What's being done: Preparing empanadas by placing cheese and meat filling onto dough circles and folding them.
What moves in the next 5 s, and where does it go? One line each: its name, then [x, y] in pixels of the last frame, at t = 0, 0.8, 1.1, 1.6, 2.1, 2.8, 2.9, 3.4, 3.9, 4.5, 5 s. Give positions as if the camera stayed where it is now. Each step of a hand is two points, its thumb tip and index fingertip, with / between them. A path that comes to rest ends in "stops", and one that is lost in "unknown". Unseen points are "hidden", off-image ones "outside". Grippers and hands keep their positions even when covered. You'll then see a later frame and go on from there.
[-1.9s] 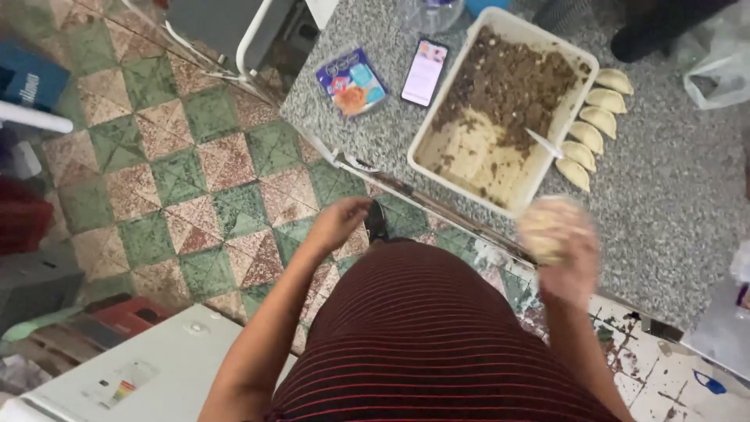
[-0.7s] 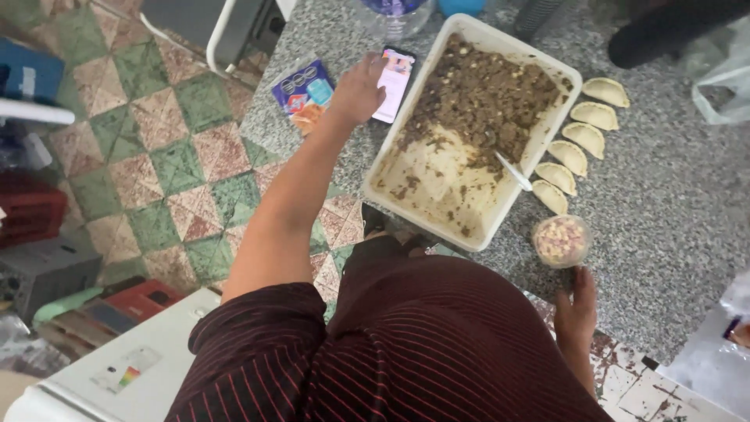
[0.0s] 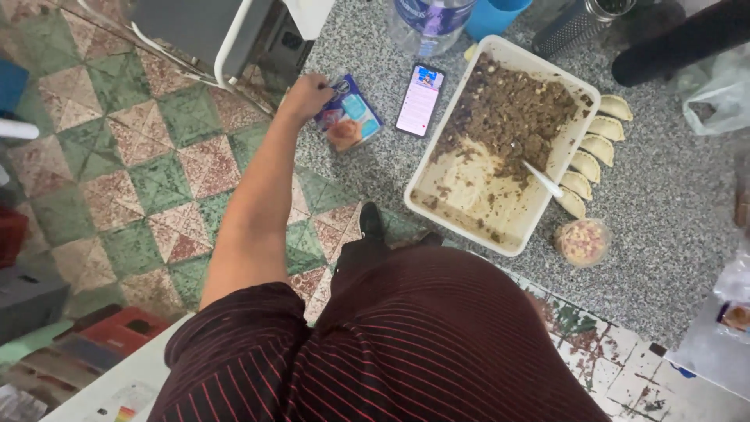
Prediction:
blue plastic empanada dough package: [347, 114] [421, 197] [420, 211] [466, 224] [528, 268] outside outside outside [747, 338] outside outside
left hand: [329, 90]/[315, 92] [418, 202]/[425, 190] [417, 213]/[444, 194] [465, 219]/[482, 199] [526, 256]/[526, 235] [730, 294]/[726, 291] [737, 298]/[735, 298] outside [731, 312]/[716, 296] outside outside
right hand: [508, 296]/[512, 300] [436, 189]/[427, 186] [453, 185]/[441, 188] [502, 192]/[484, 189] [565, 231]/[551, 228] [715, 297]/[736, 282] [724, 297]/[739, 289] [741, 329]/outside [710, 309]/[712, 309] outside outside

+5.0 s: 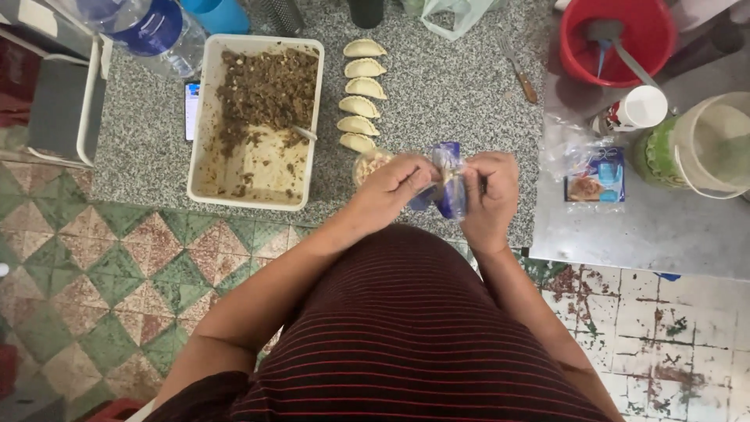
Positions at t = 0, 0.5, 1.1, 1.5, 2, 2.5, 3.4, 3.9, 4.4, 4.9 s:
blue plastic empanada dough package: [445, 182] [438, 177] [436, 191] [454, 203] [469, 211] [433, 209] [435, 211] [481, 170] [566, 159] [602, 168]
stack of dough discs with plastic separators: hidden hidden hidden [444, 191] hidden hidden hidden [423, 168] [393, 157] [468, 189]
left hand: [425, 179]/[431, 184] [432, 198]/[438, 170] [417, 183]/[425, 184] [427, 210]/[421, 206] [449, 204]/[477, 195] [437, 212]/[441, 193] [429, 223]/[434, 200] [419, 175]/[408, 159] [383, 158]/[370, 148] [449, 191]/[470, 191]
right hand: [467, 164]/[465, 168] [437, 160]/[445, 165] [438, 213]/[440, 182] [459, 206]/[473, 189] [467, 205]/[477, 193] [473, 200]/[458, 187] [446, 205]/[451, 207] [504, 182]/[502, 188] [583, 196]/[580, 203] [526, 199]/[470, 178]

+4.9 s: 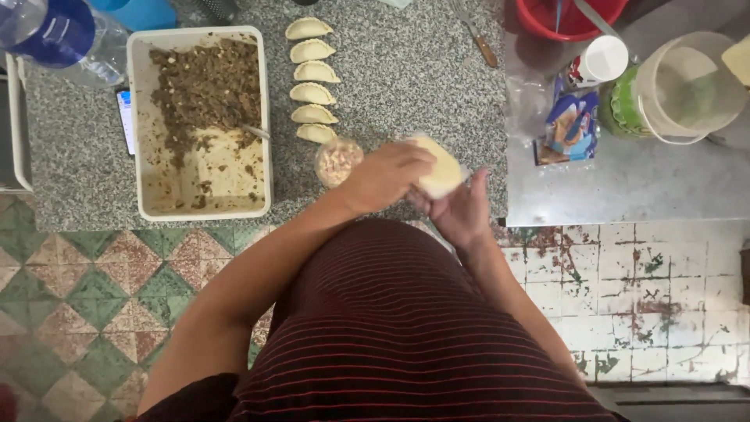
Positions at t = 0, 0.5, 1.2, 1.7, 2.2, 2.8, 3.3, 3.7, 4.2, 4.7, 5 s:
stack of dough discs with plastic separators: [435, 166] [442, 146] [418, 150] [409, 155] [403, 166] [421, 165] [463, 164] [490, 165] stops
single round dough disc: hidden hidden hidden [399, 147] [389, 154] [413, 147] [467, 166] [452, 136] [493, 151] [493, 170] [496, 161]
left hand: [414, 172]/[436, 169] [430, 179]/[434, 172] [412, 182]/[408, 181] [393, 168]/[390, 173] [379, 171]/[382, 171] [396, 160]/[397, 147] [456, 171]/[453, 164] [443, 136]/[439, 137] [479, 129]/[463, 110] [477, 139]/[478, 142] [488, 148]/[488, 150]
right hand: [494, 169]/[435, 154] [502, 149]/[451, 129] [471, 144]/[417, 127] [415, 164]/[409, 140] [394, 177]/[399, 146] [417, 186]/[422, 140] [462, 184]/[467, 159] [496, 176]/[518, 149] [493, 164]/[492, 143] [504, 166]/[506, 147] [507, 160]/[521, 135]

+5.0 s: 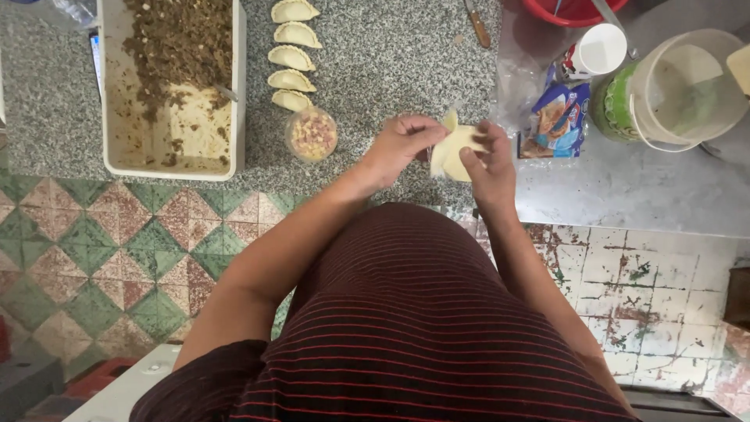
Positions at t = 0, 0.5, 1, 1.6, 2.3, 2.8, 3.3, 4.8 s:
single round dough disc: [452, 145] [451, 145] [496, 155] [579, 228] [418, 162] [371, 152] [352, 147] [352, 147]
clear plastic separator sheet: hidden hidden [443, 118] [526, 93] hidden hidden hidden hidden
left hand: [445, 131]/[448, 134] [443, 155]/[447, 152] [410, 122]/[416, 126] [524, 109]/[528, 106] [413, 143]/[437, 143] [318, 176]/[314, 166] [317, 161]/[313, 158] [317, 163]/[313, 165]
right hand: [467, 146]/[487, 121] [458, 160]/[455, 137] [511, 183]/[515, 162] [568, 244]/[588, 221] [440, 171]/[436, 133] [395, 152]/[392, 129] [310, 181]/[327, 147] [313, 163]/[316, 168]

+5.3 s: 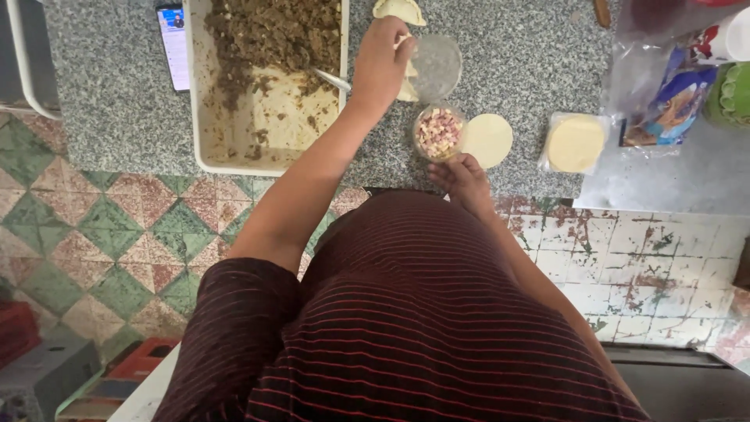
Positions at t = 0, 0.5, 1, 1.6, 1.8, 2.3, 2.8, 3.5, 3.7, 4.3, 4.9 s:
single round dough disc: [485, 141] [485, 140] [480, 137] [435, 147] [407, 138] [372, 147] [377, 138] [410, 130] [409, 131] [389, 134] [391, 133]
left hand: [412, 37]/[408, 44] [403, 145]/[403, 150] [400, 164]/[402, 163] [409, 120]/[418, 125] [399, 105]/[427, 111] [355, 121]/[387, 109] [361, 112]/[388, 106] [395, 106]/[421, 107] [397, 104]/[423, 104] [373, 110]/[400, 100] [375, 110]/[400, 100]
right hand: [447, 161]/[445, 162] [500, 147]/[511, 135] [498, 133]/[505, 125] [463, 139]/[456, 127] [434, 124]/[432, 110] [422, 140]/[416, 121] [434, 124]/[430, 116] [414, 138]/[397, 115] [417, 131]/[391, 114] [443, 135]/[443, 115] [426, 130]/[427, 119]

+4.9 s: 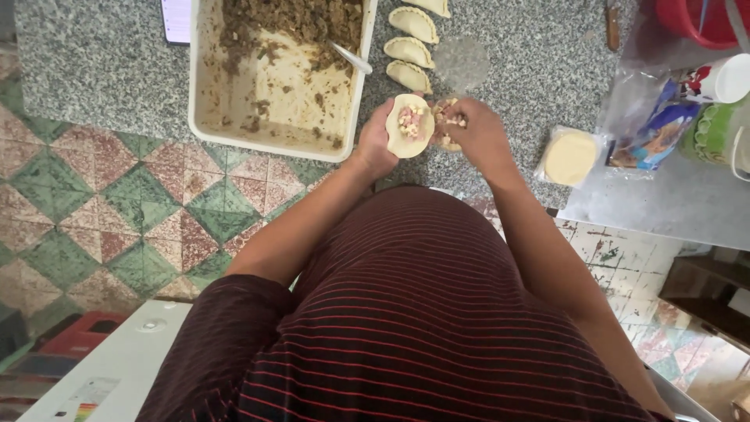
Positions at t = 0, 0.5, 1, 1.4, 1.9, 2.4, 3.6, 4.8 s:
single round dough disc: [409, 125] [416, 122] [420, 121] [421, 119] [412, 117] [408, 122] [434, 125] [474, 127]
left hand: [394, 99]/[420, 93] [404, 101]/[428, 96] [408, 95]/[437, 94] [406, 91]/[435, 88] [391, 86]/[426, 91] [393, 91]/[423, 93] [431, 90]/[455, 98] [476, 127]/[486, 109]
right hand: [445, 127]/[447, 117] [426, 131]/[418, 114] [421, 140]/[419, 112] [433, 126]/[436, 104] [485, 118]/[483, 109] [455, 134]/[454, 128] [458, 119]/[454, 121] [469, 123]/[475, 117]

